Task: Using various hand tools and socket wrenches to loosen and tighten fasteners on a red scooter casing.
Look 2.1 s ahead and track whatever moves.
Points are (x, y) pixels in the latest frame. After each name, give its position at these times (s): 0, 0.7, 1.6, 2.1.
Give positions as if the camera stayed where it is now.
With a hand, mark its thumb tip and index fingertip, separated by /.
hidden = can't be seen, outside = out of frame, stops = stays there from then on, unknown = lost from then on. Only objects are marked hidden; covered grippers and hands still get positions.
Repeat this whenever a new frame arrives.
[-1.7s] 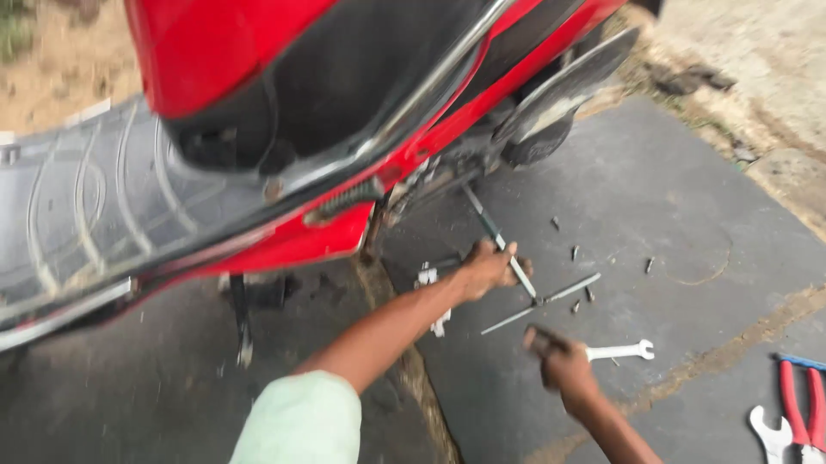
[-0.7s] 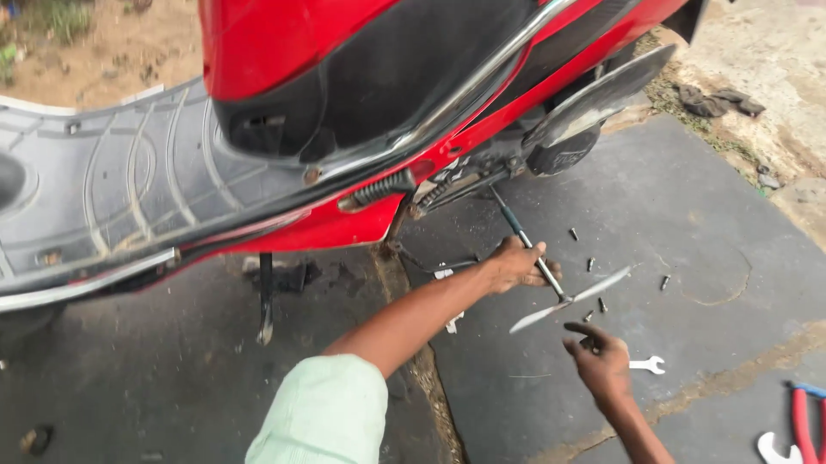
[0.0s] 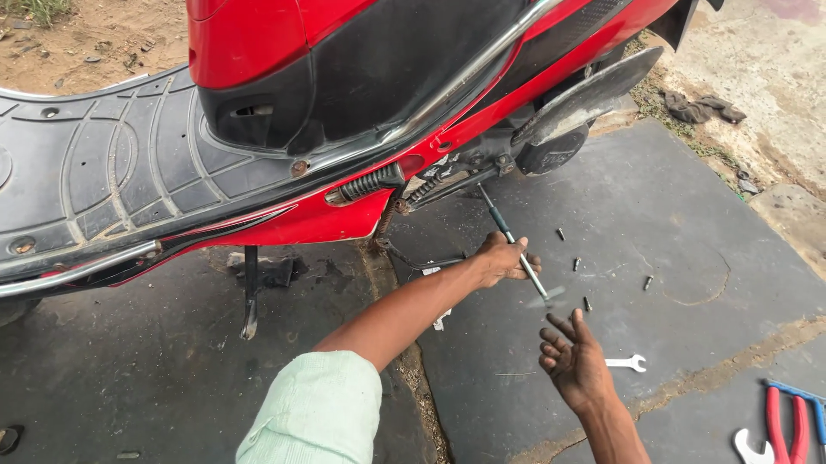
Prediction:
T-handle socket wrench: (516, 247) (494, 285) (505, 350) (505, 350)
left hand: (525, 239)/(526, 251) (470, 181)/(470, 180) (486, 246)/(471, 236) (415, 204)/(395, 123)
right hand: (579, 311)/(549, 317) (503, 349)/(503, 340) (516, 309)/(513, 315) (518, 151)/(477, 167)

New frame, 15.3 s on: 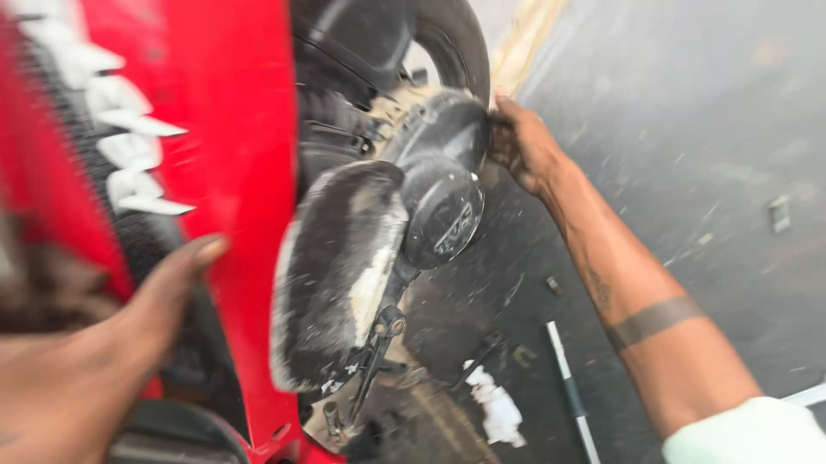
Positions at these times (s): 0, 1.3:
left hand: (136, 264)/(52, 255) (231, 225)/(79, 170)
right hand: (497, 92)/(473, 120) (530, 121)/(518, 125)

